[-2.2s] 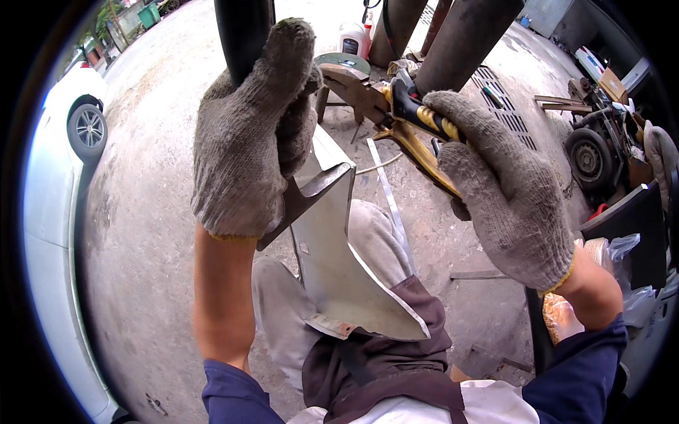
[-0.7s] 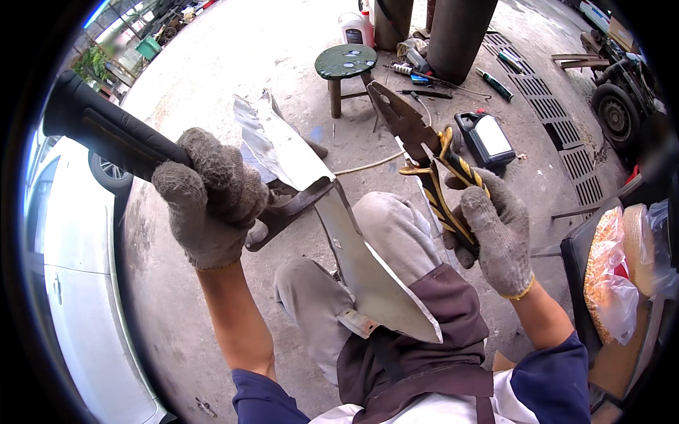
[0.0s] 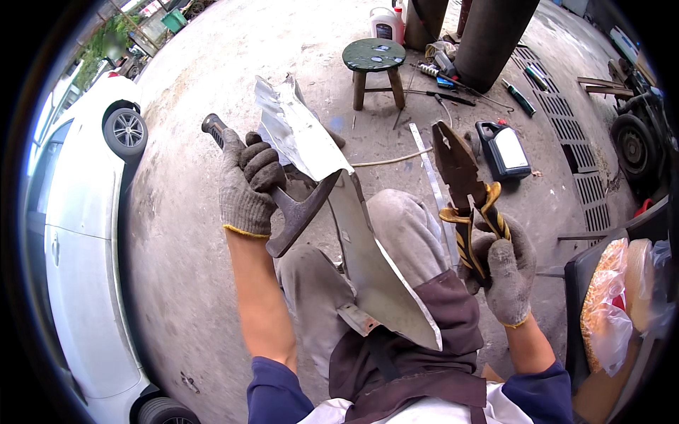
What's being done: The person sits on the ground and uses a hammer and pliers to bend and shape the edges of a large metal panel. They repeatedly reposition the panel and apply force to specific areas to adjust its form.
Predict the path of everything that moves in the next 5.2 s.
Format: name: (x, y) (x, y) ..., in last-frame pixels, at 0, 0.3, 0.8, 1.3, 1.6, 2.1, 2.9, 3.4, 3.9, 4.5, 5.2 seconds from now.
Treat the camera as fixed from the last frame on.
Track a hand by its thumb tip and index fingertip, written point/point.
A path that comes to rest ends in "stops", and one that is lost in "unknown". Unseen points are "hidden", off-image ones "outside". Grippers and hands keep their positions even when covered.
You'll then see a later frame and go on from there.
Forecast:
pick hammer with black and yellow grip: (274, 191) (293, 193) (307, 182) (311, 189) (311, 197) (307, 194) (310, 191) (307, 186) (313, 183) (306, 186) (301, 189)
rusty pliers with yellow and black handles: (468, 201) (451, 197) (409, 198) (410, 199) (404, 196) (387, 158) (404, 150) (418, 193) (448, 223) (421, 203) (400, 217)
white metal car fender panel: (352, 223) (355, 231) (354, 222) (354, 219) (354, 227) (345, 232) (333, 242) (316, 237) (328, 233) (326, 229) (344, 215)
left hand: (226, 132)/(247, 140) (265, 131)/(274, 146) (327, 149)/(319, 122) (316, 145)/(318, 121) (312, 143)/(327, 123) (305, 142)/(312, 122) (300, 163)/(339, 183) (312, 163)/(330, 182) (317, 153)/(328, 182) (311, 156)/(317, 185) (305, 165)/(312, 181)
right hand: (497, 240)/(483, 220) (453, 254)/(462, 211) (415, 246)/(418, 208) (408, 247)/(409, 213) (407, 244)/(408, 202) (365, 219)/(381, 184) (372, 213)/(385, 187) (385, 215)/(398, 193) (410, 225)/(416, 202) (403, 223)/(409, 210) (386, 242)/(397, 207)

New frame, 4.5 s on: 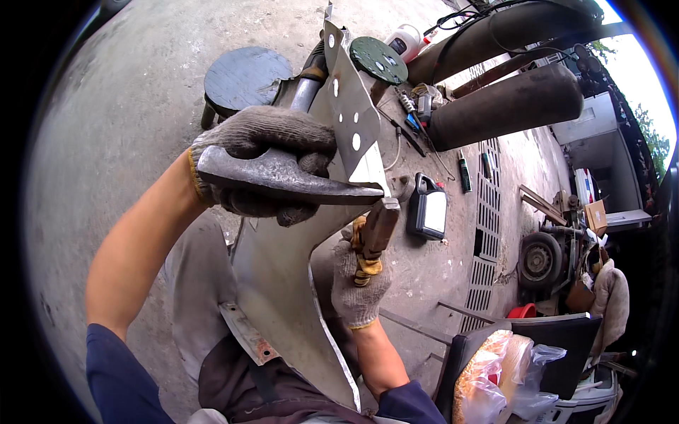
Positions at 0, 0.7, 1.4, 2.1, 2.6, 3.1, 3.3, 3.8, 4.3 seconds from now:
pick hammer with black and yellow grip: (280, 164) (270, 164) (254, 162) (266, 164) (257, 162) (254, 162) (262, 163) (282, 162) (308, 160)
rusty pliers with yellow and black handles: (372, 240) (337, 239) (335, 245) (352, 297) (349, 294) (352, 295) (356, 273) (362, 255) (406, 281)
white metal car fender panel: (281, 238) (310, 228) (302, 228) (312, 225) (303, 223) (296, 225) (299, 225) (277, 239) (255, 238)
left hand: (313, 128)/(297, 171) (295, 134)/(290, 161) (284, 121)/(302, 139) (286, 111)/(279, 138) (287, 114)/(297, 134) (285, 116)/(295, 135) (295, 119)/(301, 139) (307, 135)/(309, 157) (332, 134)/(325, 170)
right hand: (345, 253)/(353, 239) (308, 259)/(340, 228) (333, 272)/(352, 245) (328, 280)/(351, 251) (324, 280)/(340, 254) (329, 276)/(353, 251) (331, 277)/(348, 250) (338, 275)/(343, 260) (355, 281)/(361, 269)

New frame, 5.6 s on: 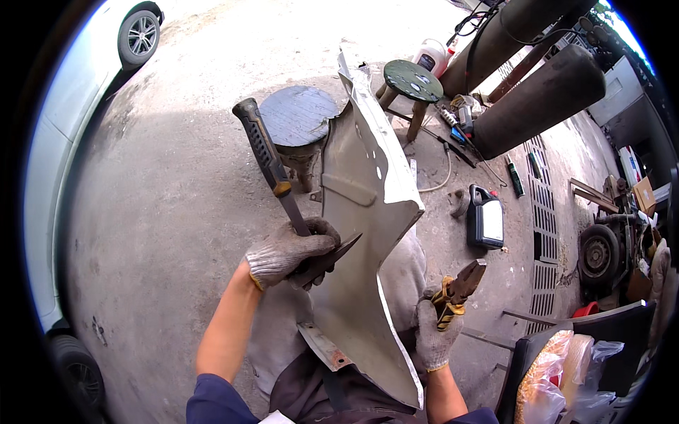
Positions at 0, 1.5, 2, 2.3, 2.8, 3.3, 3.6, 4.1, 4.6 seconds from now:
pick hammer with black and yellow grip: (294, 215) (286, 231) (279, 287) (226, 307) (199, 343) (272, 305) (276, 302) (284, 299) (284, 301)
rusty pliers with yellow and black handles: (454, 295) (356, 262) (374, 252) (420, 244) (470, 226) (478, 208) (476, 202) stops
white metal car fender panel: (359, 223) (361, 178) (381, 215) (372, 237) (359, 253) (386, 255) (400, 249) (402, 246) (405, 246)
left hand: (336, 240)/(336, 246) (323, 274)/(329, 269) (311, 296)/(317, 295) (257, 299)/(265, 291) (225, 317)/(231, 307) (305, 307)/(324, 289) (312, 301)/(329, 279) (309, 300)/(328, 281) (310, 303)/(323, 285)
right hand: (423, 304)/(429, 294) (378, 264)/(393, 246) (388, 256)/(421, 233) (408, 253)/(432, 236) (437, 241)/(458, 228) (443, 231)/(456, 225) (441, 228)/(451, 221) stops

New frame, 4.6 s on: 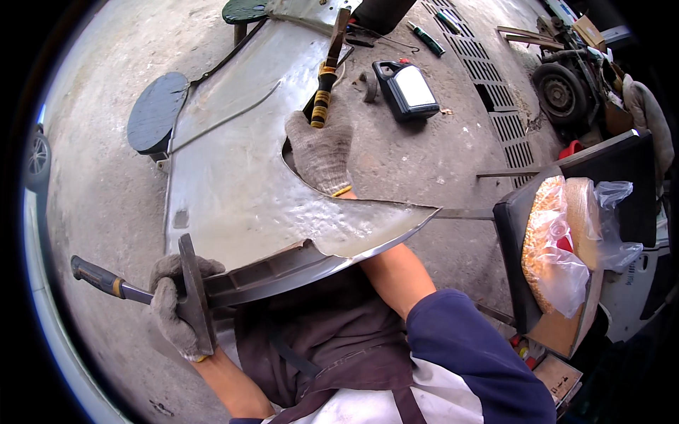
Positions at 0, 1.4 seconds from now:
pick hammer with black and yellow grip: (143, 296) (111, 253)
rusty pliers with yellow and black handles: (329, 70) (299, 266)
white metal car fender panel: (244, 164) (183, 228)
left hand: (163, 285)/(180, 257) (95, 231)/(95, 226)
right hand: (295, 116)/(311, 103) (338, 272)/(292, 244)

